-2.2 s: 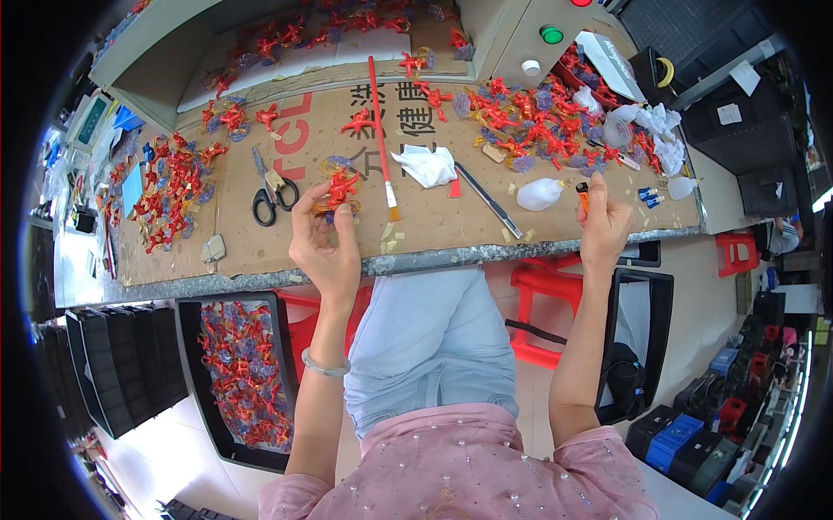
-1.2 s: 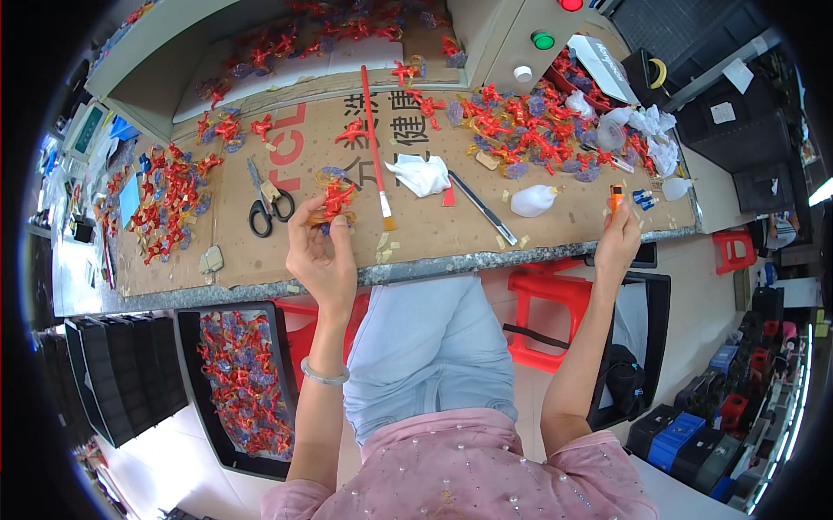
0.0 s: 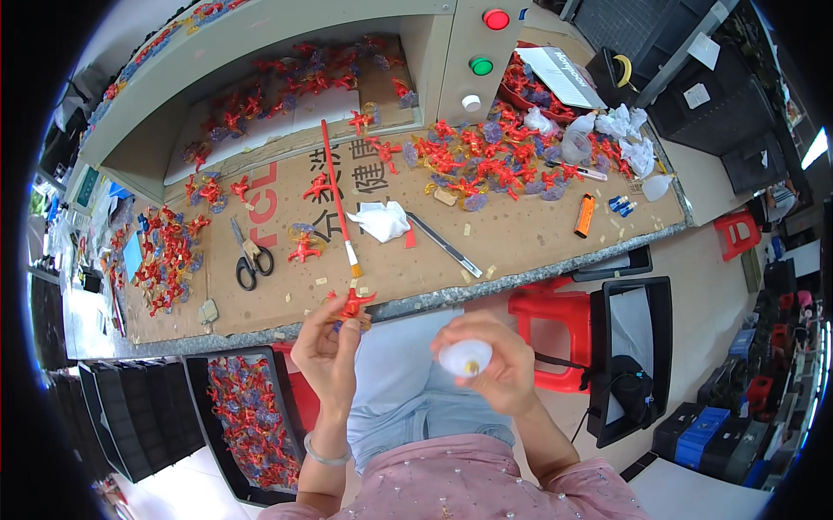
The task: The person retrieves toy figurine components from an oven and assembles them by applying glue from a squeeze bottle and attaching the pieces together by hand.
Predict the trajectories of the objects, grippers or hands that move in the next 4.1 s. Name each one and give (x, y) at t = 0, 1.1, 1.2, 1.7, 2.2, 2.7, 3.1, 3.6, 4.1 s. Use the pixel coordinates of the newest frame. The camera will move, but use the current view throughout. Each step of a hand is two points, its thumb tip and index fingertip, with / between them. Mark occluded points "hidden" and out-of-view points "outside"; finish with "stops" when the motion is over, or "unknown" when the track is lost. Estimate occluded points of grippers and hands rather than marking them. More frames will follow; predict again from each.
red toy figurine with purple base: (351, 307) (390, 319) stops
white glue squeeze bottle: (465, 357) (483, 318) (480, 321) (471, 326) (467, 326) (462, 330) (454, 345) (457, 340) (534, 236)
left hand: (349, 320)/(340, 296) (395, 332)/(380, 305) (392, 331)/(379, 304) (386, 331)/(377, 309) (387, 332)/(377, 309) (385, 333)/(374, 306) (386, 331)/(375, 306) (386, 330)/(375, 302) (393, 329)/(366, 308)
right hand: (453, 373)/(451, 328) (488, 325)/(476, 309) (484, 327)/(472, 312) (467, 337)/(465, 315) (461, 336)/(462, 316) (451, 345)/(460, 317) (441, 357)/(458, 324) (445, 352)/(462, 318) (523, 239)/(531, 218)

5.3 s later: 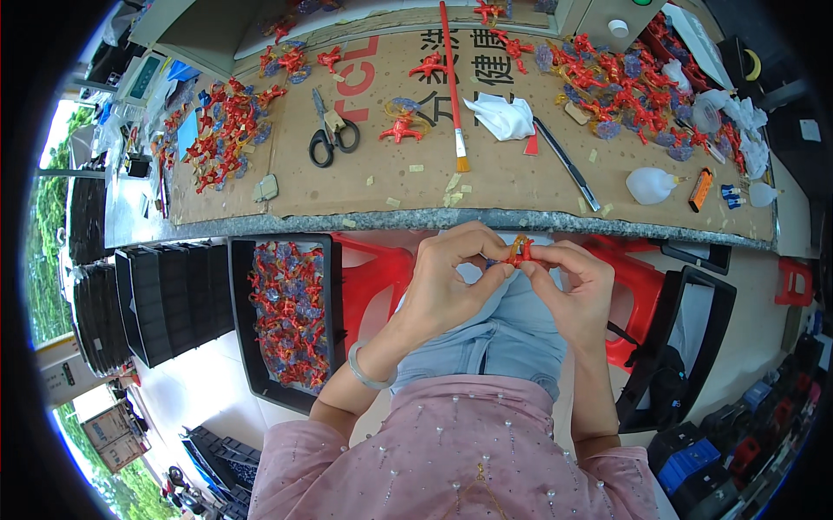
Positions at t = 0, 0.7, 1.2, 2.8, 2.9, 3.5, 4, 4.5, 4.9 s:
left hand: (507, 267)/(506, 258) (503, 270)/(504, 258) (502, 268)/(500, 259) (502, 268)/(500, 253) (502, 268)/(499, 254) (512, 269)/(504, 223) (508, 266)/(511, 229) (510, 268)/(500, 239) (503, 261)/(490, 237)

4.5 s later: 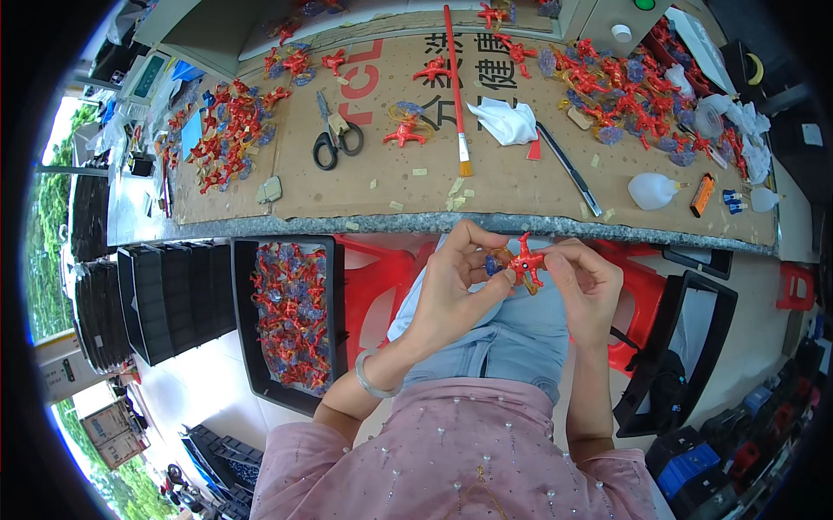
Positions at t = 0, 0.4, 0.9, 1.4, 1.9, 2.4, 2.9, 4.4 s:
red toy figurine with purple base: (523, 263) (515, 253) (518, 253) (517, 252) (522, 252) (519, 253) (495, 242) (460, 253)
left hand: (511, 272)/(502, 244) (505, 265)/(492, 241) (505, 268)/(494, 234) (504, 271)/(493, 231) (512, 288)/(495, 230) (519, 293)/(494, 230) (495, 275)/(474, 228) (432, 267)/(440, 224)
right hand: (548, 260)/(542, 254) (534, 278)/(540, 261) (545, 261)/(548, 249) (547, 260)/(549, 249) (552, 258)/(554, 242) (550, 260)/(553, 244) (550, 253)/(548, 241) (538, 237)/(521, 237)

